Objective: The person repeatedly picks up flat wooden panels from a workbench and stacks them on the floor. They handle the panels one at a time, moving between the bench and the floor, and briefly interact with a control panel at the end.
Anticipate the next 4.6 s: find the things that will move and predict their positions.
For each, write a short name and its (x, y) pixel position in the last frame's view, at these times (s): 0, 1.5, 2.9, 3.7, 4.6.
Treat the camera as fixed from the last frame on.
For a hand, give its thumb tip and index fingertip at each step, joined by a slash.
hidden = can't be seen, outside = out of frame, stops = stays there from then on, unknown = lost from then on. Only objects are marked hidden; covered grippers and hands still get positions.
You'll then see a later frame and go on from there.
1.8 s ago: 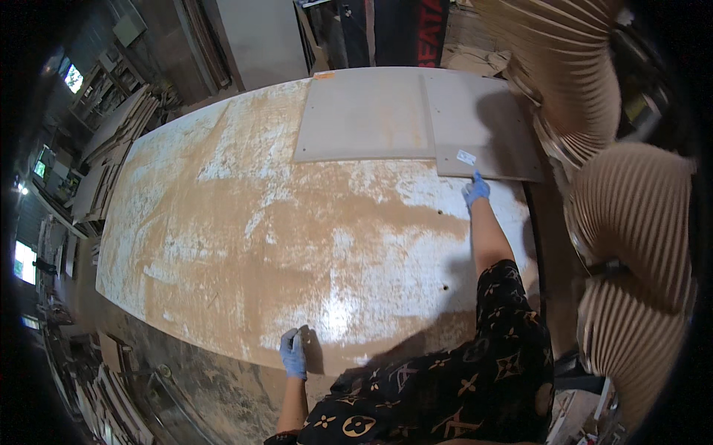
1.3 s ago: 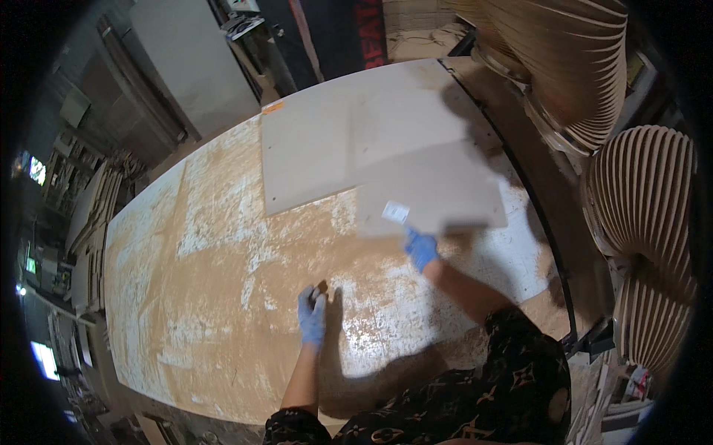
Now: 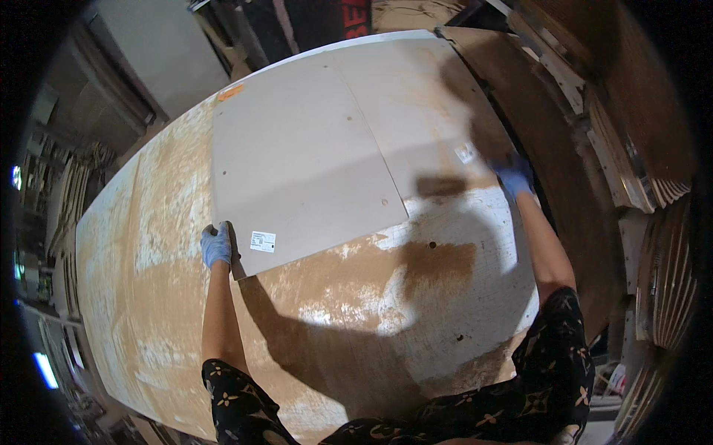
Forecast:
small gray panel with white label: (301, 178) (284, 403) (308, 421) stops
long gray panel with white label: (373, 139) (293, 369) hidden hidden (389, 403)
left hand: (225, 224)/(213, 229) outside (152, 432)/(153, 430) (124, 388)/(125, 387) (105, 284)/(107, 283)
right hand: (491, 163)/(512, 153) (366, 388)/(374, 376) (130, 387)/(129, 383) (96, 345)/(95, 342) (88, 266)/(89, 261)

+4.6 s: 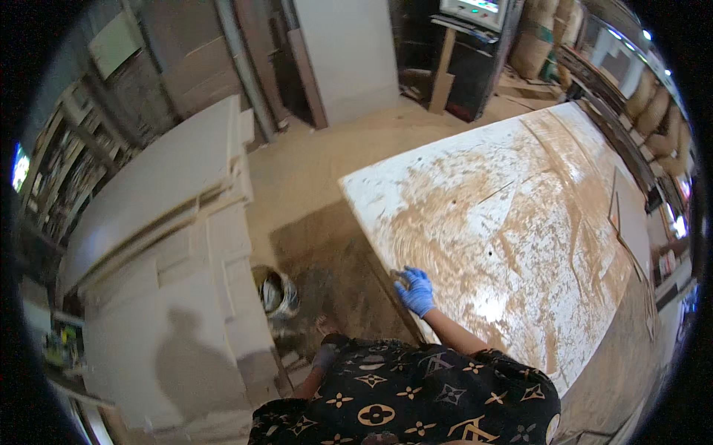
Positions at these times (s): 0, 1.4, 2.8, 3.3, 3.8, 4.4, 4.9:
black computer mouse: hidden (461, 22) (476, 20) (473, 15) stops
left hand: (336, 349)/(333, 349) (306, 163)/(305, 166) (409, 108)/(407, 111) (421, 95)/(421, 96) (421, 99)/(420, 101) stops
right hand: (397, 284)/(399, 271) (391, 158)/(397, 159) (489, 43)/(494, 41) stops

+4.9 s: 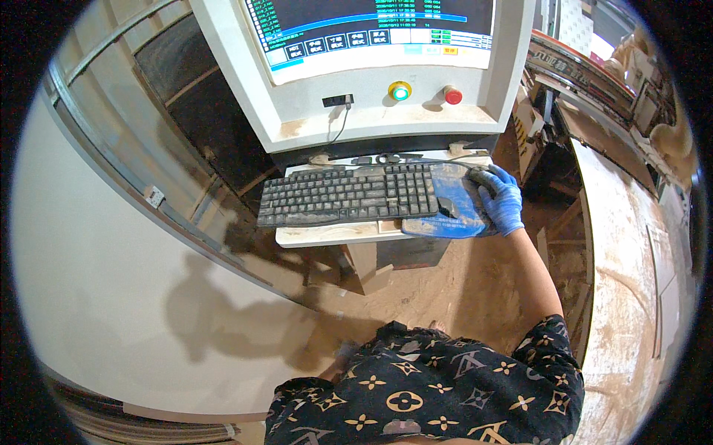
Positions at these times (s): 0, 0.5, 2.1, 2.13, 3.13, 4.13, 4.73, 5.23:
left hand: (363, 343)/(361, 343) (363, 343)/(362, 340) (364, 344)/(360, 343) (364, 343)/(360, 342) (362, 342)/(360, 340) (365, 292)/(364, 284) (410, 151)/(405, 110) (448, 138)/(422, 110)
right hand: (485, 189)/(482, 175) (483, 188)/(480, 174) (482, 186)/(479, 172) (482, 186)/(479, 172) (482, 185)/(481, 171) (481, 186)/(482, 172) (523, 236)/(528, 230) (553, 308)/(555, 307)

